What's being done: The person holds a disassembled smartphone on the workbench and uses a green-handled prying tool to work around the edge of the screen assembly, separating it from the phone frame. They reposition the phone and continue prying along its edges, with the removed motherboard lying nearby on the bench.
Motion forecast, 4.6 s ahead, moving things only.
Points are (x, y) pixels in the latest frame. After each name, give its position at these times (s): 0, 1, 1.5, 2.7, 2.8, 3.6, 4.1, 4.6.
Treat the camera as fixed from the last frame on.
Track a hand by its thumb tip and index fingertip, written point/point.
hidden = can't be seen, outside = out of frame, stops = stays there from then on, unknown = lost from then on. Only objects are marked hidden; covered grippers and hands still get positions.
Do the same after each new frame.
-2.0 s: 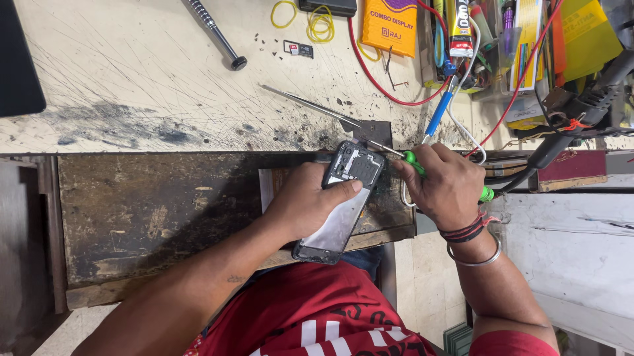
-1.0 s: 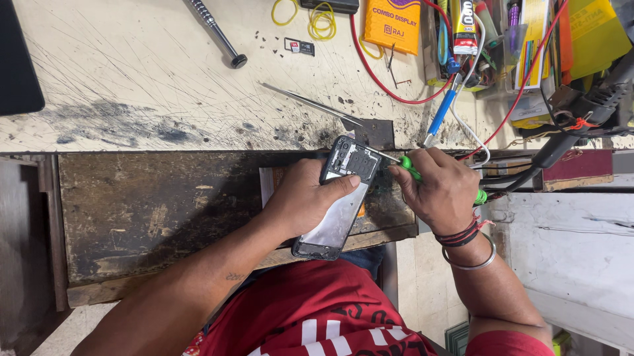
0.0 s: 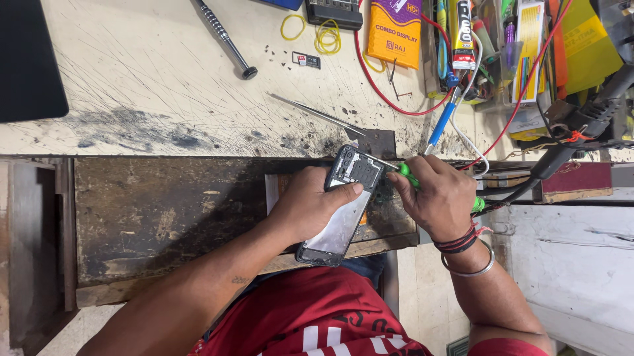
green-handled prying screwdriver: (407, 173) (408, 177) (407, 175) (423, 167) (422, 175) (408, 158) stops
left hand: (358, 188)/(351, 195) (361, 194)/(350, 204) (361, 193)/(349, 207) (367, 200)/(357, 201) (364, 204)/(354, 208) (366, 177)/(356, 186) stops
right hand: (387, 175)/(408, 168) (388, 179)/(411, 173) (386, 179)/(409, 173) (403, 164)/(421, 161) (399, 178)/(420, 172) (386, 162)/(411, 158) (387, 160)/(410, 157) (388, 162)/(414, 160)

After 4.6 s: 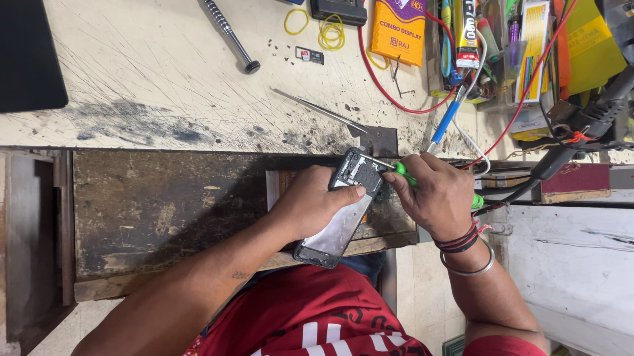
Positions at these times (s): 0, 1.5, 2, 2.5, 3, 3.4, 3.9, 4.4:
disassembled smartphone frame: (341, 209) (378, 173) (336, 173) (324, 167) (319, 163) stops
green-handled prying screwdriver: (403, 171) (458, 173) (415, 187) (413, 192) (410, 198) stops
left hand: (361, 194)/(352, 197) (337, 188)/(370, 167) (360, 199)/(357, 154) (354, 192)/(346, 145) (349, 188)/(341, 145) stops
right hand: (383, 175)/(408, 173) (430, 177)/(436, 162) (384, 191)/(395, 178) (407, 194)/(407, 187) (398, 198)/(410, 191) stops

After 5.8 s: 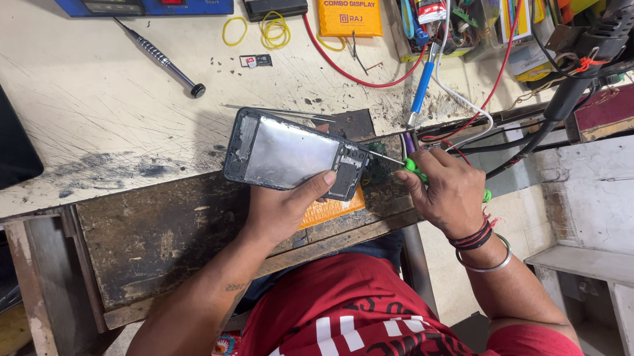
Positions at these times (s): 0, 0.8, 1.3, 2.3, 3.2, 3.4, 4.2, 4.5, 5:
disassembled smartphone frame: (295, 154) (296, 158) (296, 159) (300, 161) (303, 162) (302, 162) (312, 166) stops
left hand: (331, 174)/(323, 136) (328, 179)/(322, 141) (329, 181)/(320, 143) (331, 182)/(324, 144) (333, 182)/(327, 149) (334, 183)/(327, 150) (343, 188)/(338, 155) stops
right hand: (394, 171)/(411, 156) (392, 175)/(409, 157) (391, 176)/(411, 166) (388, 176)/(409, 167) stops

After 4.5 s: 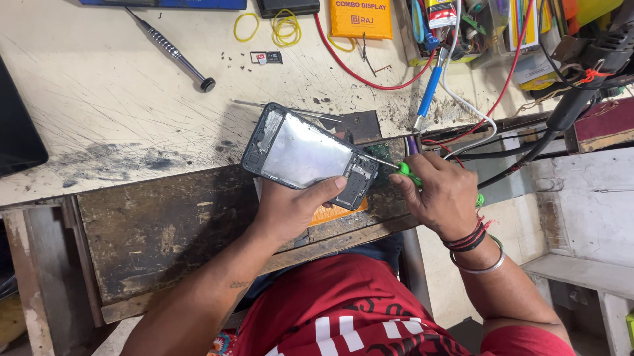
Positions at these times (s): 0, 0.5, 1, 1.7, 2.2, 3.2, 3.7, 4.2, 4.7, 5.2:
disassembled smartphone frame: (309, 156) (309, 155) (310, 156) (312, 157) (313, 158) (317, 160) (319, 162) stops
green-handled prying screwdriver: (407, 171) (407, 168) (405, 168) (407, 172) (405, 168) (404, 167) (402, 166) (400, 165) stops
left hand: (341, 179)/(336, 145) (341, 177)/(336, 145) (340, 177)/(335, 146) (341, 181)/(340, 151) (341, 184)/(341, 155) (344, 186)/(344, 158) (347, 187)/(346, 169) (347, 189)/(346, 158) (346, 191)/(344, 174) (346, 192)/(343, 177)

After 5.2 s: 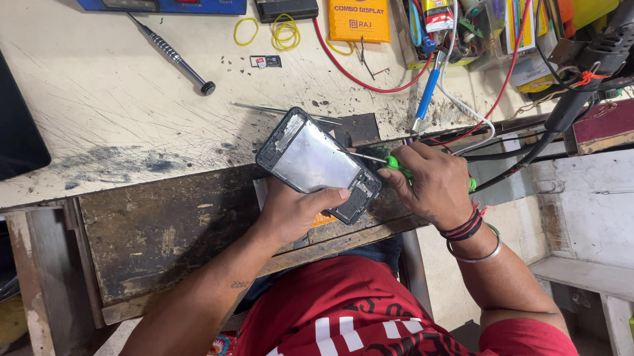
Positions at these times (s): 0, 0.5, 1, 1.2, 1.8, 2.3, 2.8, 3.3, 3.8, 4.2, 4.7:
disassembled smartphone frame: (318, 166) (322, 168) (324, 170) (325, 173) (327, 174) (327, 173) (329, 173) (328, 173) (331, 174) (326, 171) (324, 170)
green-handled prying screwdriver: (395, 163) (394, 162) (395, 159) (395, 159) (394, 157) (389, 158) (387, 158) (388, 162) (385, 156) (386, 160) (388, 165)
left hand: (344, 192)/(341, 177) (345, 195)/(343, 180) (349, 199)/(351, 171) (351, 200)/(352, 173) (351, 203)/(354, 171) (350, 202)/(351, 178) (351, 202)/(351, 182) (352, 201)/(354, 174) (351, 203)/(351, 182) (348, 198)/(350, 180) (347, 196)/(347, 177)
right hand: (378, 171)/(395, 160) (377, 171)/(392, 155) (378, 167)/(394, 155) (377, 167)/(394, 155) (376, 165)/(393, 153) (373, 165)/(391, 155) (369, 165)/(387, 156) (370, 167)/(388, 159) (368, 163)/(384, 153) (369, 167)/(387, 160) (372, 170)/(390, 163)

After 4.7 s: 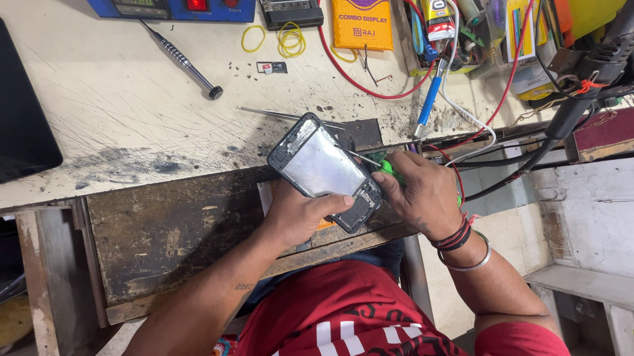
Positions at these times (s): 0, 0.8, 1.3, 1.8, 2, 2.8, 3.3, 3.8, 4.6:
disassembled smartphone frame: (325, 173) (331, 177) (331, 178) (337, 185) (338, 185) (343, 202) (343, 204) stops
green-handled prying screwdriver: (389, 169) (384, 159) (384, 156) (386, 150) (387, 148) (409, 151) stops
left hand: (347, 200)/(348, 180) (351, 206)/(350, 186) (351, 208)/(350, 188) (354, 215)/(353, 188) (354, 216)/(357, 188) (344, 226)/(350, 216) (340, 227)/(347, 217) stops
right hand: (373, 174)/(391, 167) (368, 165)/(387, 160) (365, 163)/(383, 154) (369, 156)/(385, 149) (370, 155)/(387, 146) (392, 157)/(409, 143) (394, 159)/(412, 146) stops

